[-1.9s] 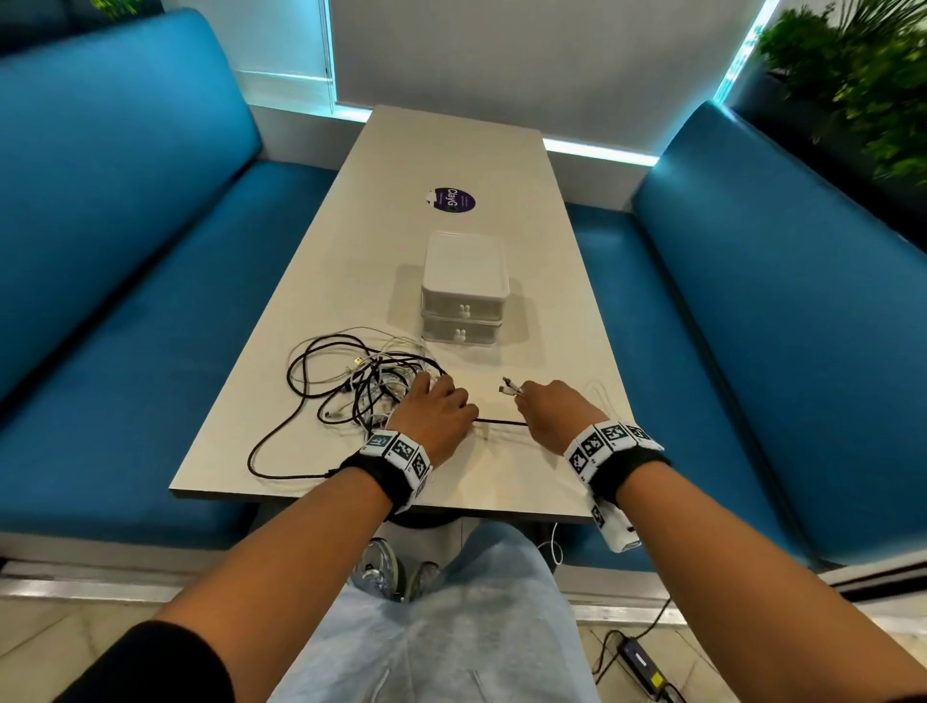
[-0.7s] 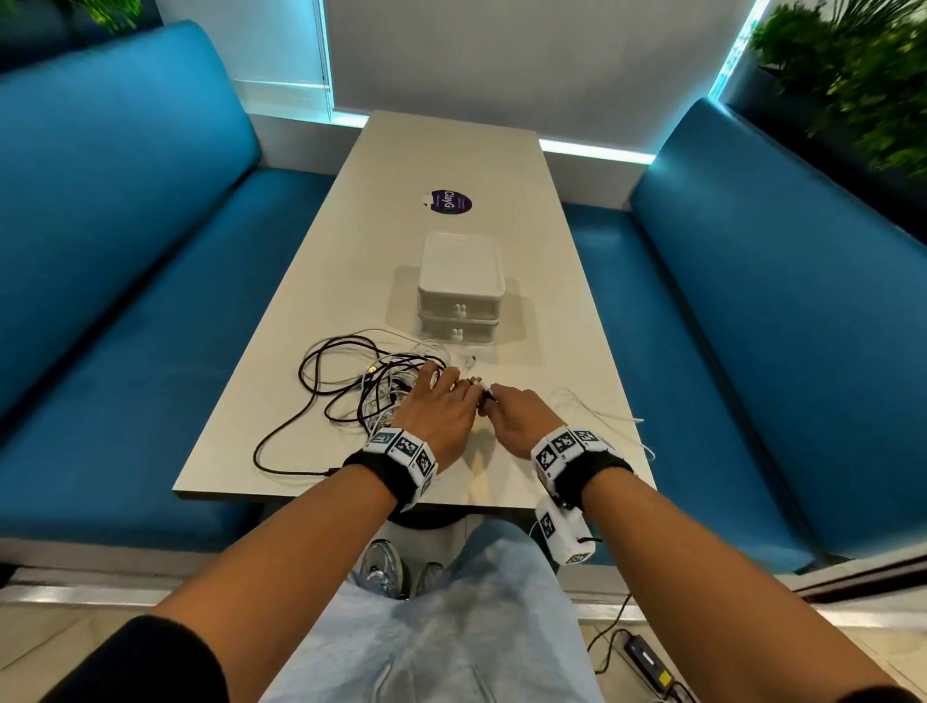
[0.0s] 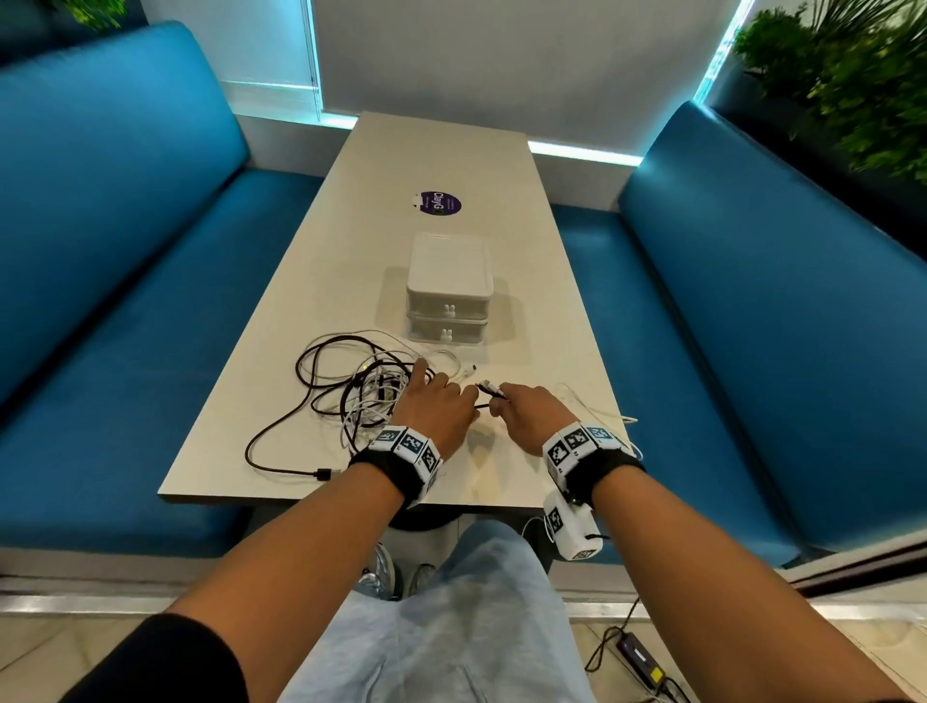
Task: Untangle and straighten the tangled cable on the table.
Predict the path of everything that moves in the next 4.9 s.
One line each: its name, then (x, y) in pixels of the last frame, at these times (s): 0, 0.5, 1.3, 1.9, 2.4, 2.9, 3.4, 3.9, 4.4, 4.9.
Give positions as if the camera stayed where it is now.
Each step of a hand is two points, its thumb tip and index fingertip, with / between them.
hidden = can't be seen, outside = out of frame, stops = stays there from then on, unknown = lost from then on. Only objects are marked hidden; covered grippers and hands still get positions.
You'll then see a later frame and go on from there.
black cable: (484, 404) (517, 412) (511, 383) (527, 421) (550, 399) (553, 391) (523, 398) (557, 408) (552, 396) (543, 404)
left hand: (474, 409)/(461, 400) (471, 424)/(456, 423) (470, 419)/(466, 417) (466, 421)/(450, 424) (462, 411)/(457, 411) (462, 420)/(454, 418) (453, 415)/(448, 419) (455, 416)/(457, 421) (461, 413)/(454, 417) (447, 417)/(445, 412)
right hand: (498, 401)/(497, 417) (565, 398)/(565, 409) (487, 415)/(489, 429) (581, 401)/(589, 419) (487, 405)/(494, 415) (500, 416)/(505, 422) (562, 394)/(567, 401) (475, 413)/(478, 426) (550, 417)/(538, 421) (567, 413)/(551, 408)

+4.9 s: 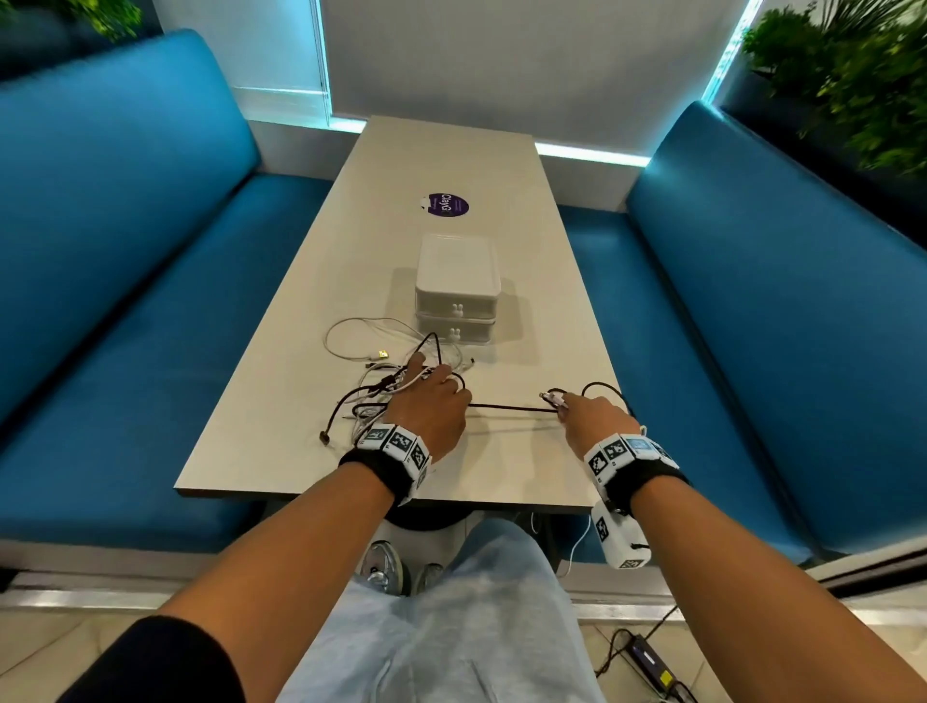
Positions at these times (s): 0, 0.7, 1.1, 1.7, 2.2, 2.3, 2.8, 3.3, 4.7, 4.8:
black cable: (550, 401) (578, 395) (573, 401) (558, 391) (582, 392) (579, 396) (565, 403) (575, 393) (535, 385) (533, 384)
left hand: (456, 415)/(454, 410) (460, 405)/(456, 407) (462, 411)/(465, 407) (439, 401)/(436, 398) (451, 404)/(445, 403) (446, 405)/(446, 402) (437, 409)/(446, 399) (437, 416)/(439, 412) (440, 407)/(435, 404) (437, 407)/(433, 405)
right hand: (575, 411)/(558, 406) (521, 387)/(527, 353) (489, 398)/(491, 395) (534, 410)/(527, 397) (536, 396)/(535, 392) (515, 394)/(516, 389) (473, 417)/(479, 419) (527, 410)/(527, 411) (480, 401)/(482, 426) (487, 401)/(494, 425)

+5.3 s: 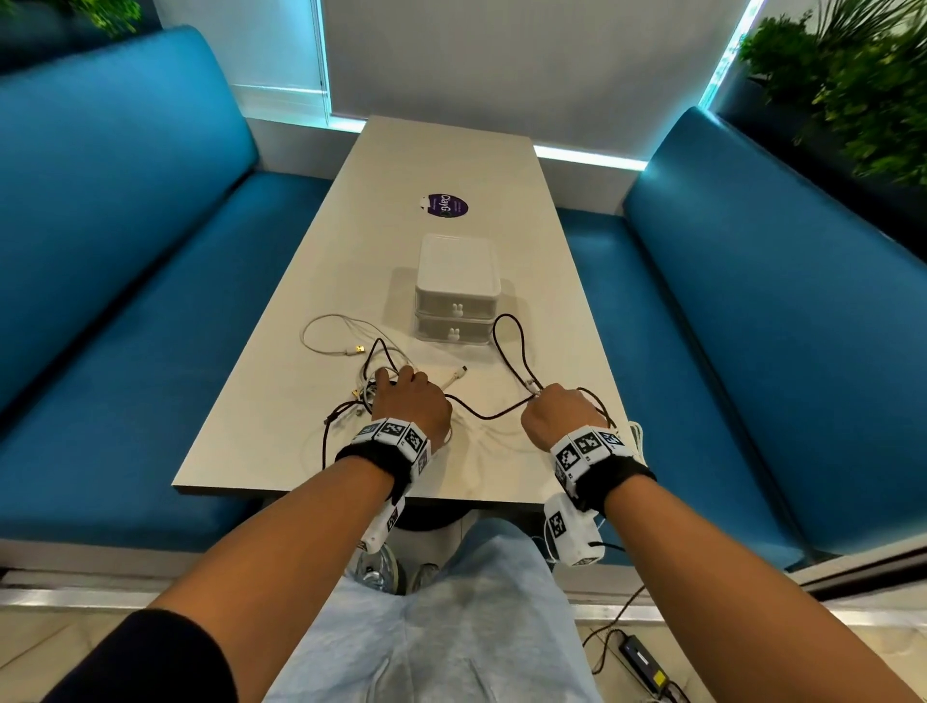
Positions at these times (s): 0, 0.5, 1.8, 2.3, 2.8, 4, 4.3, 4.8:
tangled bundle of black and white cables: (371, 383) (370, 385) (372, 379) (380, 394) (375, 389) (388, 408) (388, 419) (386, 424)
black cable: (524, 381) (523, 380) (512, 372) (521, 371) (548, 376) (612, 379) (598, 382) (587, 386)
left hand: (432, 410)/(426, 404) (435, 410)/(426, 398) (452, 431)/(439, 405) (461, 432)/(469, 410) (450, 403)/(441, 410) (434, 365)/(466, 350) (399, 351)/(412, 339) (389, 403)/(388, 386)
right hand: (542, 403)/(545, 411) (531, 407)/(535, 426) (509, 396)/(501, 411) (537, 400)/(538, 405) (602, 407)/(597, 407) (570, 408)/(573, 417) (496, 376)/(488, 395) (409, 439)/(421, 431)

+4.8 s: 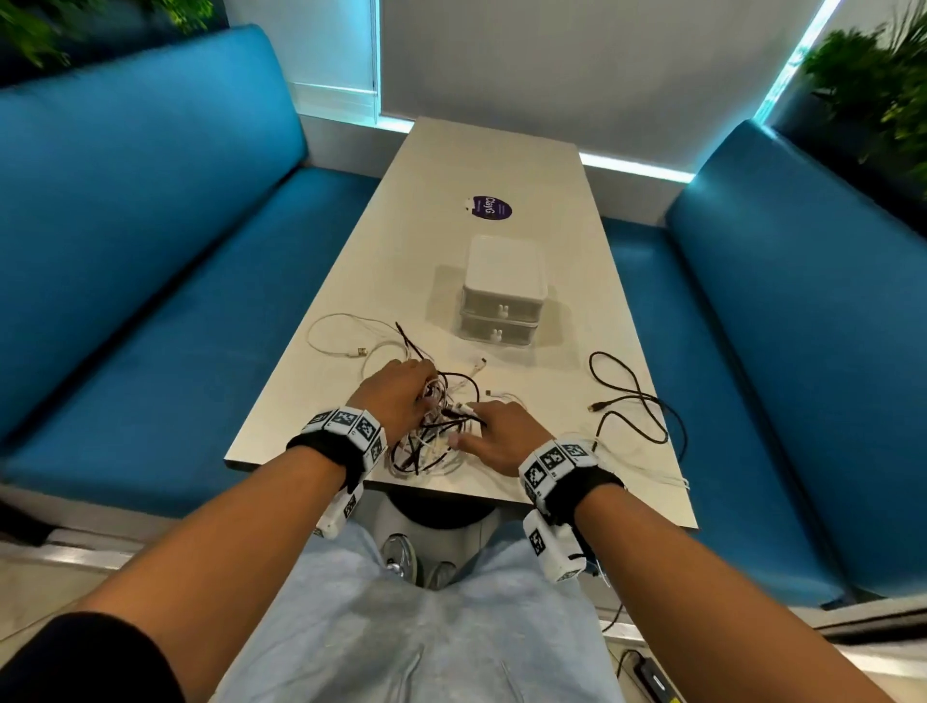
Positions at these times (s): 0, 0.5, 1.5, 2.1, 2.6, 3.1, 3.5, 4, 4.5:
tangled bundle of black and white cables: (429, 417) (436, 414) (424, 401) (419, 399) (429, 388) (435, 391) (433, 392) (438, 392) (432, 386)
white cable: hidden hidden (482, 357) (479, 355) (521, 362) (541, 385) (556, 394) (546, 407) (527, 423)
left hand: (433, 397)/(432, 381) (452, 376)/(448, 373) (470, 378)/(468, 354) (470, 380)/(458, 367) (505, 373)/(504, 373) (509, 389)/(505, 398) (498, 410)/(511, 407) (499, 426)/(520, 420) (514, 418)/(501, 418)
right hand: (451, 435)/(461, 427) (467, 434)/(481, 425) (540, 399)/(551, 391) (537, 402)/(542, 403) (533, 359)/(533, 376) (580, 365)/(569, 373) (596, 368)/(585, 376) (554, 351)/(539, 370) (531, 381)/(535, 396)

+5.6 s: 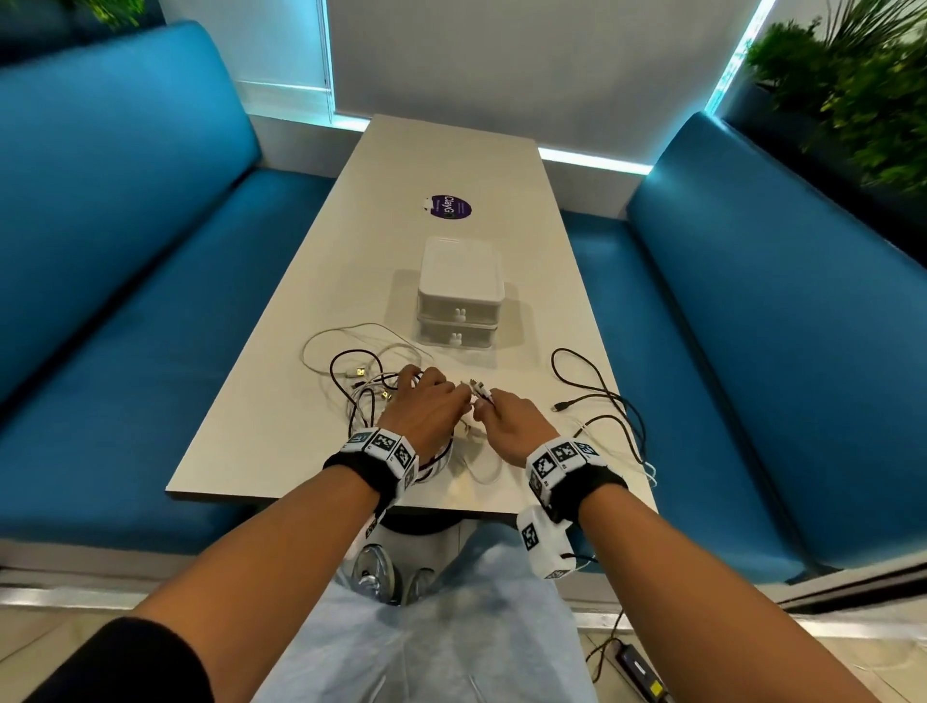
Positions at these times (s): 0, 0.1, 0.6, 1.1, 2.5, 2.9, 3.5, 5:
tangled bundle of black and white cables: (377, 390) (378, 388) (379, 383) (392, 388) (443, 411) (425, 405) (423, 400) (400, 392)
white cable: (471, 416) (475, 410) (504, 404) (514, 390) (501, 412) (500, 412) (500, 414) (507, 399)
left hand: (456, 404)/(460, 401) (462, 411)/(455, 411) (460, 413)/(460, 413) (480, 406)/(486, 390) (440, 361)/(443, 339) (381, 453)/(348, 432) (354, 353)/(359, 342) (501, 402)/(483, 412)
right hand: (480, 402)/(484, 414) (483, 407)/(491, 419) (544, 391)/(552, 400) (545, 379)/(554, 389) (514, 408)/(523, 416) (511, 408)/(520, 415) (513, 413)/(521, 419) (528, 387)/(536, 400)

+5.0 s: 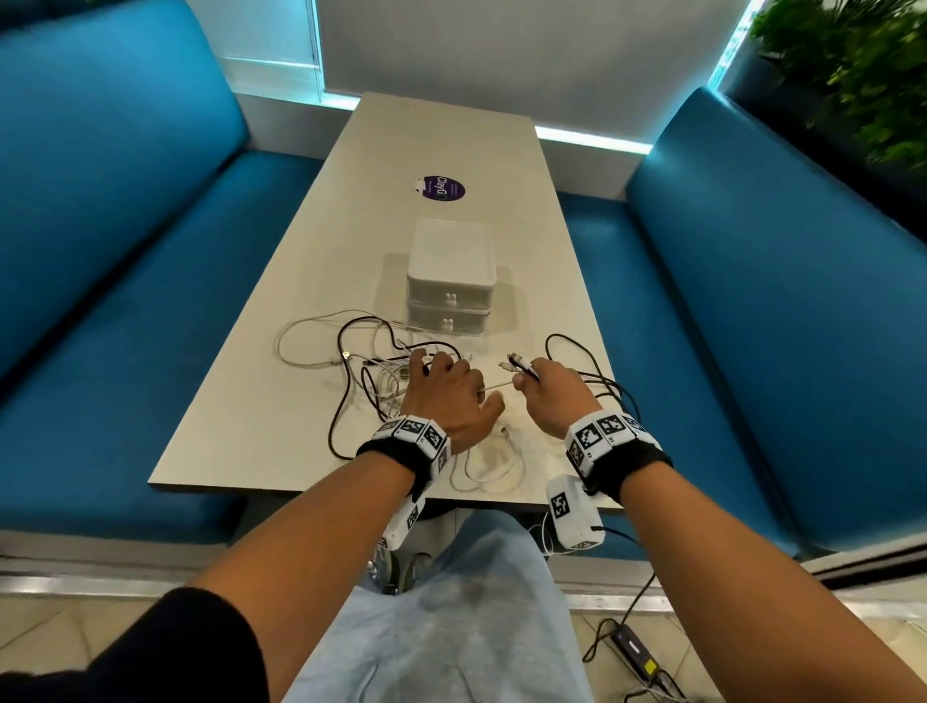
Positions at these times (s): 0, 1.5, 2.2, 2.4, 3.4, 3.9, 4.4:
tangled bundle of black and white cables: (388, 380) (366, 375) (369, 374) (365, 371) stops
black cable: (597, 377) (583, 356) (597, 379) (597, 377) (610, 379) stops
white cable: (498, 386) (508, 392) (478, 401) (481, 396) (579, 415) (621, 410) (631, 408)
left hand: (492, 389)/(474, 399) (455, 393)/(452, 396) (474, 400)/(468, 397) (465, 396)/(457, 399) (470, 395)/(472, 403) (468, 400)/(468, 401) (465, 408)/(458, 378)
right hand: (520, 373)/(528, 387) (583, 388)/(574, 398) (487, 399)/(489, 410) (503, 395)/(498, 407) (488, 399)/(484, 397) (505, 405)/(503, 418) (524, 398)/(519, 418)

